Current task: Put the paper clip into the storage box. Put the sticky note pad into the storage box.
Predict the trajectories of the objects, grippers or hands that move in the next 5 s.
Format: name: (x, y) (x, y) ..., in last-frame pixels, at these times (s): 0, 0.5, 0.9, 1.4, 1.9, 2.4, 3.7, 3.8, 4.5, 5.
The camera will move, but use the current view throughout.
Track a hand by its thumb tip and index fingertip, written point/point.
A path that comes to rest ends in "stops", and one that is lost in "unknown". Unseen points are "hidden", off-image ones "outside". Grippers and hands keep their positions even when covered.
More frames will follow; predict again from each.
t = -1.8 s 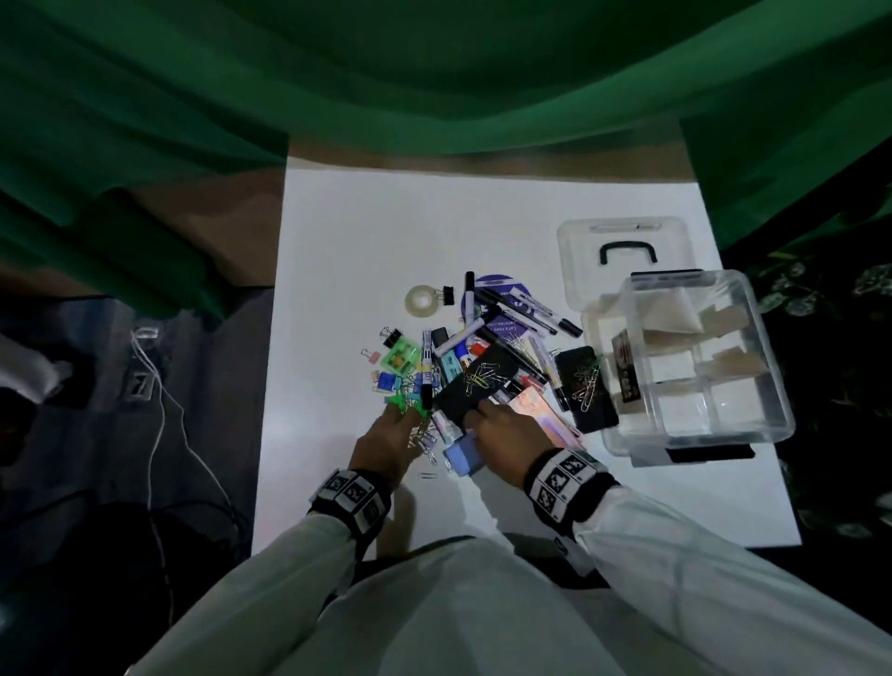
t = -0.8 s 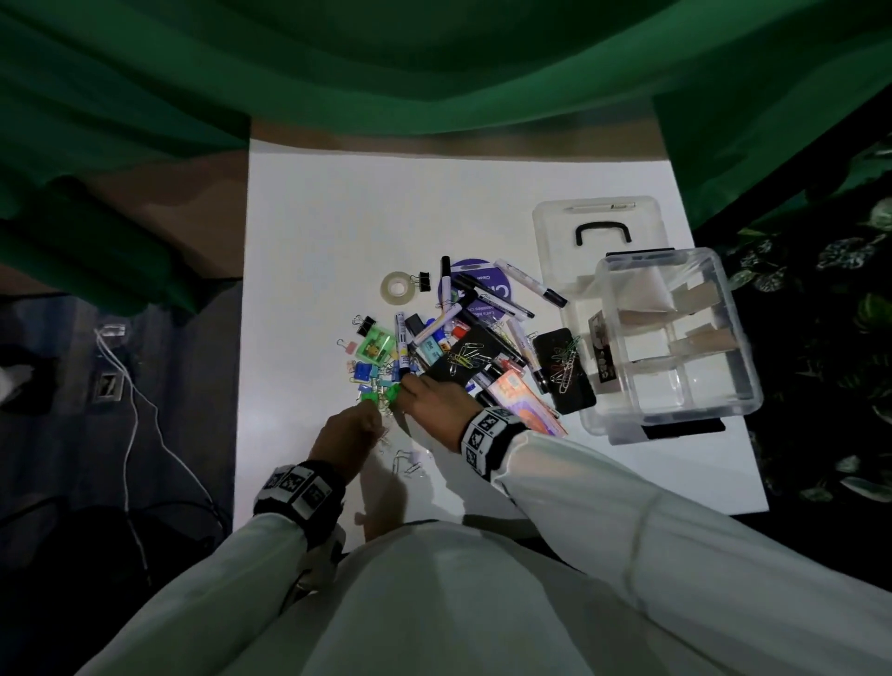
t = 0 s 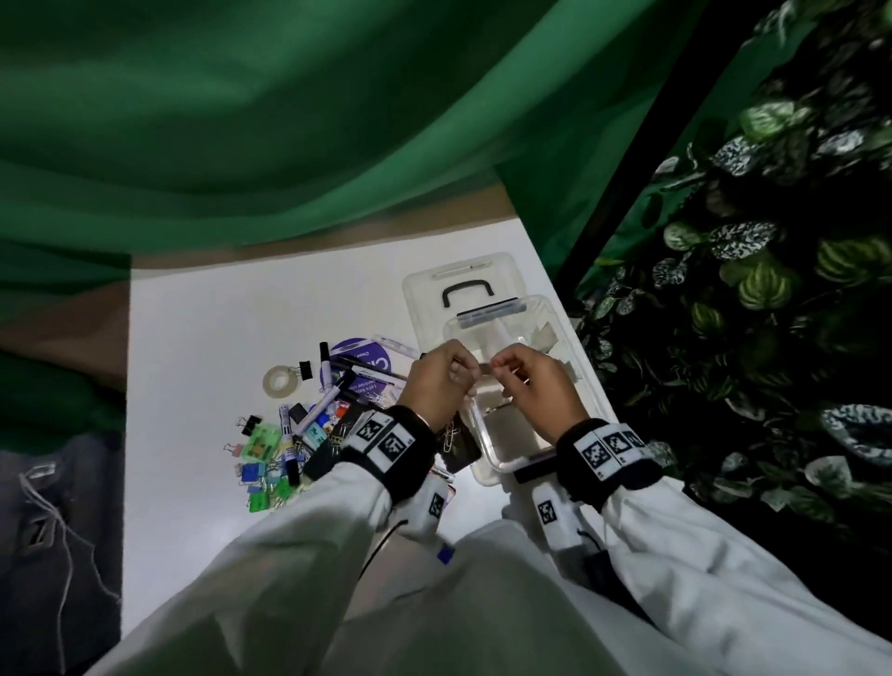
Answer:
black and yellow board eraser: (459, 446) (459, 446) (459, 446) (445, 420) (448, 435) (446, 418) (456, 429) (451, 433) (535, 418) hidden
orange and purple sticky note pad: (414, 480) (414, 480) (414, 480) (414, 480) (414, 480) (414, 480) (421, 486) (420, 492) (461, 432) (606, 422)
few loose paper clips: (484, 367) (474, 339) (477, 355) (477, 355) (477, 355) hidden hidden hidden hidden hidden
bunch of colored paper clips: (452, 438) (452, 438) (446, 413) (444, 417) (484, 322) (478, 361) stops
left hand: (471, 373)/(475, 373) (445, 338)/(452, 337) (448, 433)/(447, 396) (432, 428)/(435, 420) (489, 325)/(492, 320) (438, 419)/(440, 402) (404, 452)/(414, 446) (398, 501)/(418, 463) (460, 406)/(476, 422) (587, 432)/(582, 406)
right hand: (499, 370)/(495, 368) (484, 350)/(472, 337) (426, 473)/(435, 480) (445, 458)/(459, 433) (445, 453)/(464, 442) (442, 425)/(450, 422) (453, 438)/(458, 427) (456, 422)/(452, 427) (567, 441)/(539, 407) (609, 390)/(598, 363)

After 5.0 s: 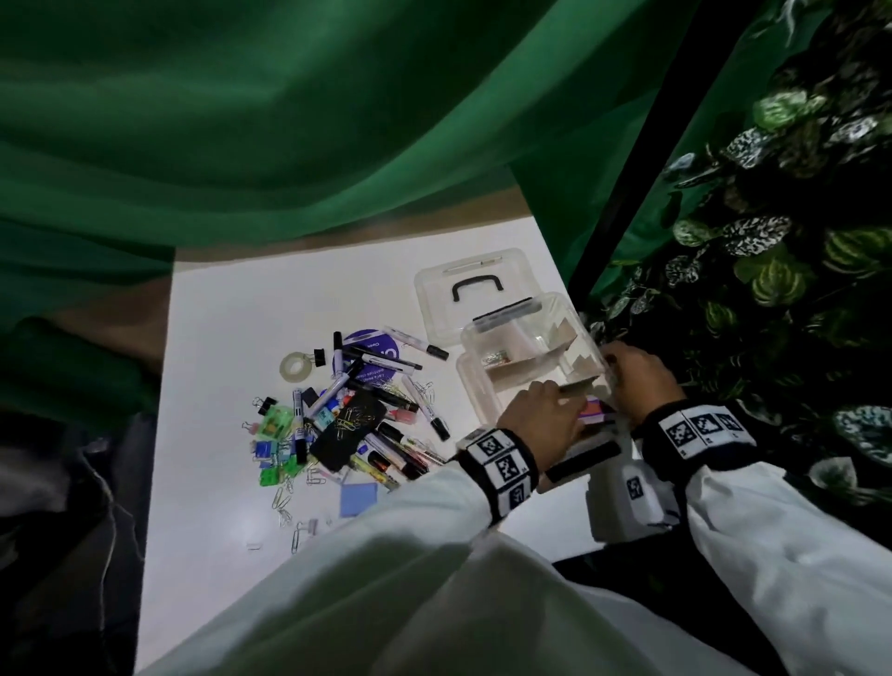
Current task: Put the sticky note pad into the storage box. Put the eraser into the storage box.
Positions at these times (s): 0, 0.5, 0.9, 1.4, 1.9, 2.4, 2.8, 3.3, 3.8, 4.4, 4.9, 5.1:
orange and purple sticky note pad: (591, 410) (565, 423) (552, 427) (520, 428) (481, 428) (481, 428) (481, 428) (481, 428) hidden hidden hidden hidden
black and blue board eraser: (347, 429) (347, 429) (347, 429) (364, 418) (359, 414) (372, 446) (373, 444) (419, 402) (515, 433) (490, 443) (507, 427) (507, 427)
small light blue box: (358, 499) (358, 499) (358, 499) (358, 499) (358, 499) (358, 499) (358, 499) (358, 499) (358, 499) (358, 499) (348, 491) (269, 457)
left hand: (578, 423)/(576, 397) (534, 428)/(537, 426) (538, 433)/(528, 437) (376, 399)/(368, 376) (369, 409)/(366, 398) (387, 416)/(391, 419) (374, 421)/(381, 424) (371, 399)/(380, 405) (426, 397)/(436, 379) (360, 423)/(377, 401) (344, 503)/(346, 479) (284, 463)/(277, 427)
right hand: (606, 384)/(597, 357) (590, 385)/(589, 390) (582, 383)/(582, 390) (441, 373)/(428, 366) (387, 401)/(382, 385) (402, 410)/(395, 408) (393, 405)/(393, 413) (449, 404)/(437, 387) (536, 423)/(523, 398) (484, 418)/(485, 421) (379, 492)/(370, 477) (342, 489)/(328, 463)

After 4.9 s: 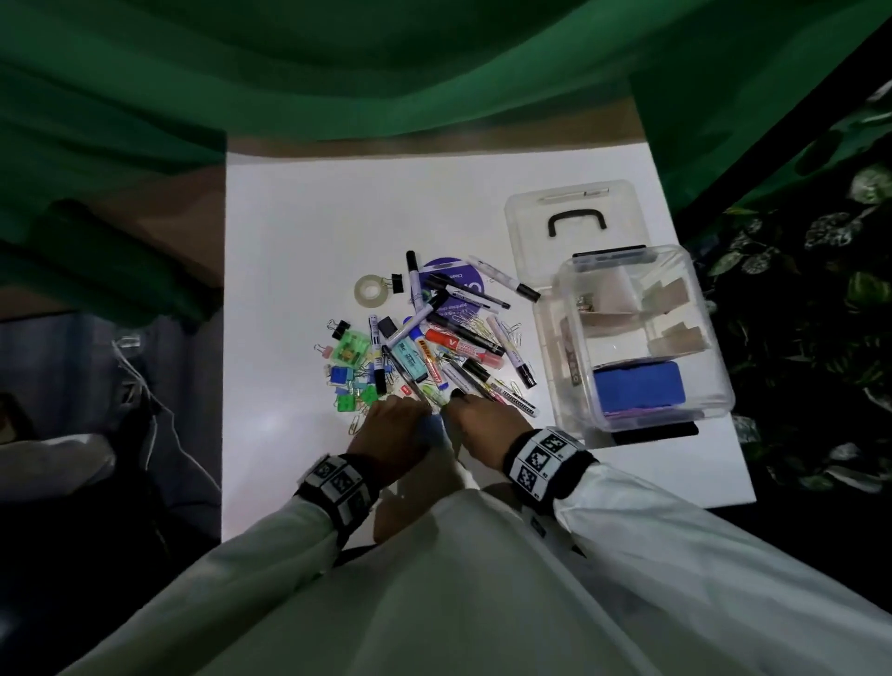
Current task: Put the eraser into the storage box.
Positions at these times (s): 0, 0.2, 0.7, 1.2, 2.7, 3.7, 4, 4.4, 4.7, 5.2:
small light blue box: (433, 429) (356, 387) (344, 343) (373, 344) (608, 386) (601, 392) stops
small green box: (350, 348) (350, 348) (357, 343) (392, 344) (644, 382) (644, 393) stops
small green sharpener: (368, 394) (368, 394) (368, 394) (368, 394) (368, 394) (368, 394) (368, 394) (378, 405) (413, 396) (484, 379)
small white and red eraser: hidden hidden hidden hidden (436, 405) hidden hidden hidden hidden (435, 376)
left hand: (432, 441)/(430, 416) (373, 395)/(363, 357) (362, 359)/(339, 344) (404, 359)/(382, 339) (610, 387)/(606, 369) (362, 406)/(339, 391) (326, 396)/(326, 385) (349, 383)/(336, 374) (344, 408)/(337, 400) (347, 381)/(333, 382)
right hand: (469, 434)/(458, 418) (430, 427)/(416, 400) (403, 421)/(401, 384) (409, 342)/(404, 339) (663, 378)/(654, 363) (409, 406)/(409, 382) (407, 414)/(407, 378) (396, 399)/(395, 381) (397, 419)/(383, 382) (435, 386)/(440, 396)

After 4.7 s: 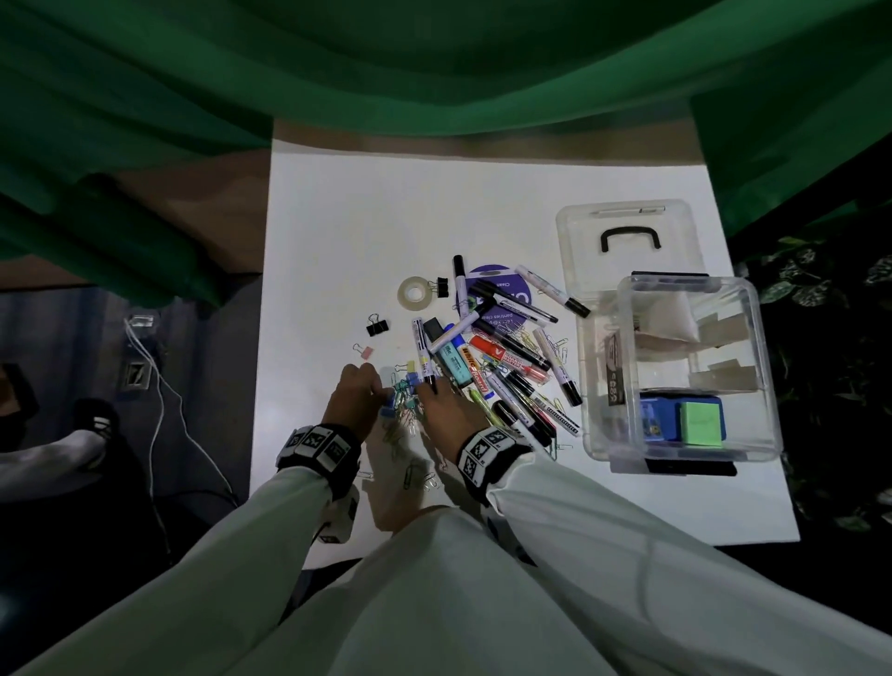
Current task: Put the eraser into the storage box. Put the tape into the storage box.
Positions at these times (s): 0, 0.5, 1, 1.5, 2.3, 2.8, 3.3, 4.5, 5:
small green box: (701, 424) (701, 424) (701, 424) (701, 424) (677, 418) (662, 425) stops
small blue and green sharpeners: (386, 397) (375, 386) (579, 376) (703, 424) (648, 394) (681, 395) (744, 434) (726, 437) (726, 437)
small green sharpener: (462, 407) (542, 396) (643, 383) (716, 419) hidden hidden hidden hidden hidden
small white and red eraser: hidden (485, 388) (606, 397) (750, 408) (706, 407) (710, 409) hidden (684, 419) (684, 419)
roll of clear tape: (415, 293) (415, 293) (415, 293) (415, 293) (415, 293) (415, 293) (415, 293) (536, 292) (719, 423)
left hand: (382, 413)/(377, 404) (391, 386)/(376, 386) (586, 379)/(593, 375) (685, 421)/(694, 409) (661, 395)/(652, 390) (686, 401)/(692, 385) (748, 436)/(755, 422) (571, 304)/(548, 277) (729, 438)/(734, 418)
right hand: (437, 428)/(424, 388) (484, 398)/(487, 409) (623, 388)/(633, 397) (751, 419)/(733, 411) (684, 420)/(696, 406) (723, 419)/(721, 406) (788, 426)/(772, 393) (758, 438)/(773, 372) (769, 409)/(777, 372)

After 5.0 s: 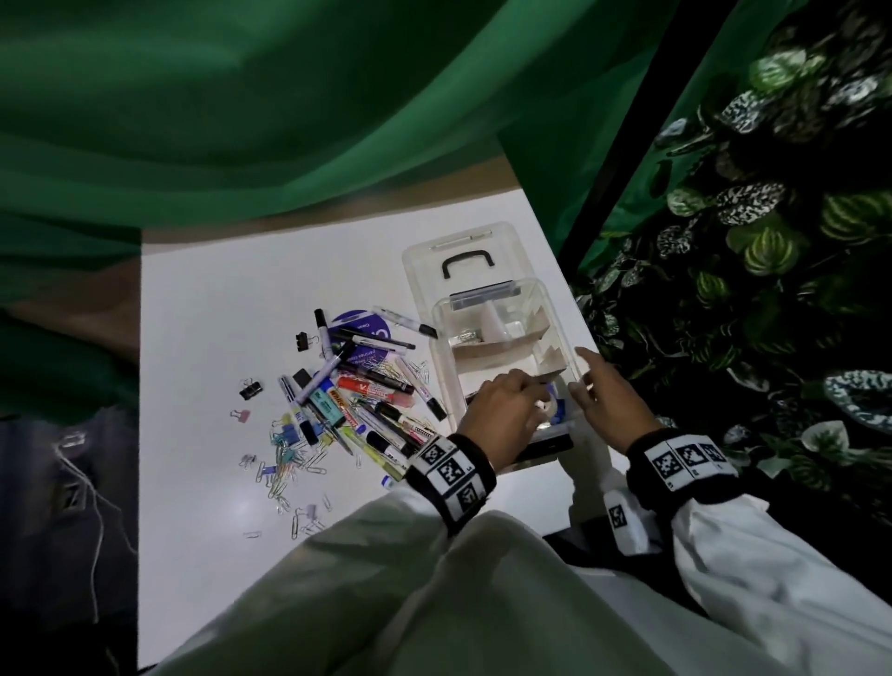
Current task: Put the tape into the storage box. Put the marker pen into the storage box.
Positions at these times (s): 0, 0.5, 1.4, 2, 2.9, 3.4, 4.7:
bunch of black and white pens: (389, 425) (373, 420) (389, 416) (487, 378) hidden hidden hidden
bunch of red and white markers: (371, 383) (371, 383) (406, 379) (428, 391) (516, 361) (500, 375) (500, 375)
black-capped marker and pens bunch: (397, 328) (397, 328) (397, 328) (397, 328) (397, 328) (411, 333) (355, 298)
white marker and thin pen: hidden hidden hidden (403, 442) (390, 421) (383, 410) (425, 339)
left hand: (537, 414)/(542, 396) (319, 368)/(312, 358) (360, 374)/(348, 373) (396, 399)/(411, 369) (515, 369)/(518, 347) (377, 335)/(394, 317) (356, 325)/(352, 313)
right hand: (572, 382)/(576, 348) (397, 457)/(410, 419) (406, 440)/(418, 410) (530, 364)/(506, 344) (567, 355)/(569, 326) (408, 434)/(411, 415) (422, 363)/(426, 353)

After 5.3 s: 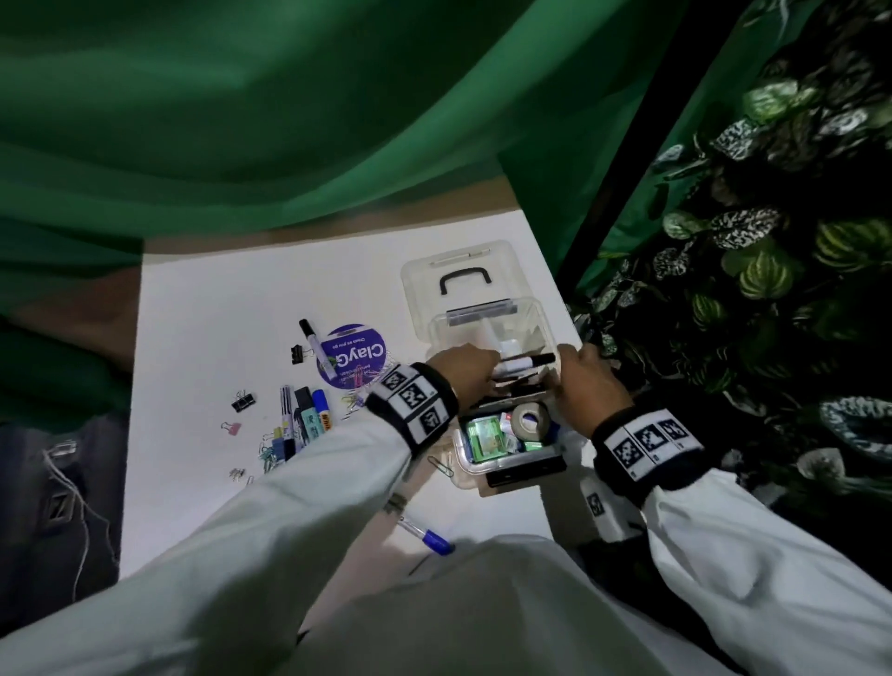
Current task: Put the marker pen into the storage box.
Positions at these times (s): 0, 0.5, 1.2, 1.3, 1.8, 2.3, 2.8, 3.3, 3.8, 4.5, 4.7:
black-capped marker and pens bunch: (519, 367) (499, 386) (499, 386) (499, 386) (499, 386) (499, 386) (499, 386) (499, 386) (499, 386) hidden hidden
teal highlighter with black cap: (309, 417) (309, 417) (318, 404) (317, 401) (320, 393) (254, 391) (267, 376) (264, 366) (347, 329) (529, 383) (531, 383)
white marker with blue cap: (421, 532) (421, 532) (395, 520) (396, 516) (369, 457) (344, 387) (319, 319) (331, 331) (428, 325) (531, 369) (531, 369)
yellow-green pen: (371, 486) (371, 486) (359, 482) (363, 476) (356, 443) (335, 371) (316, 304) (328, 316) (401, 313) hidden hidden
white marker with black cap: (316, 348) (316, 348) (316, 348) (316, 348) (316, 348) (316, 348) (302, 329) (306, 336) (401, 334) hidden hidden
left hand: (492, 381)/(493, 369) (368, 373)/(376, 371) (341, 423)/(310, 413) (344, 424)/(315, 414) (324, 410)/(319, 417) (277, 407)/(256, 408) (281, 396)/(272, 400) (281, 385)/(280, 380) (362, 346)/(361, 337) (509, 387)/(519, 366) (515, 388)/(529, 354)
right hand: (560, 388)/(561, 355) (423, 436)/(426, 424) (399, 530)/(398, 516) (394, 523)/(396, 512) (364, 468)/(373, 455) (327, 404)/(348, 393) (301, 331)/(322, 322) (300, 349)/(307, 345) (411, 342)/(410, 333) (562, 401)/(559, 370) (565, 398)/(559, 372)

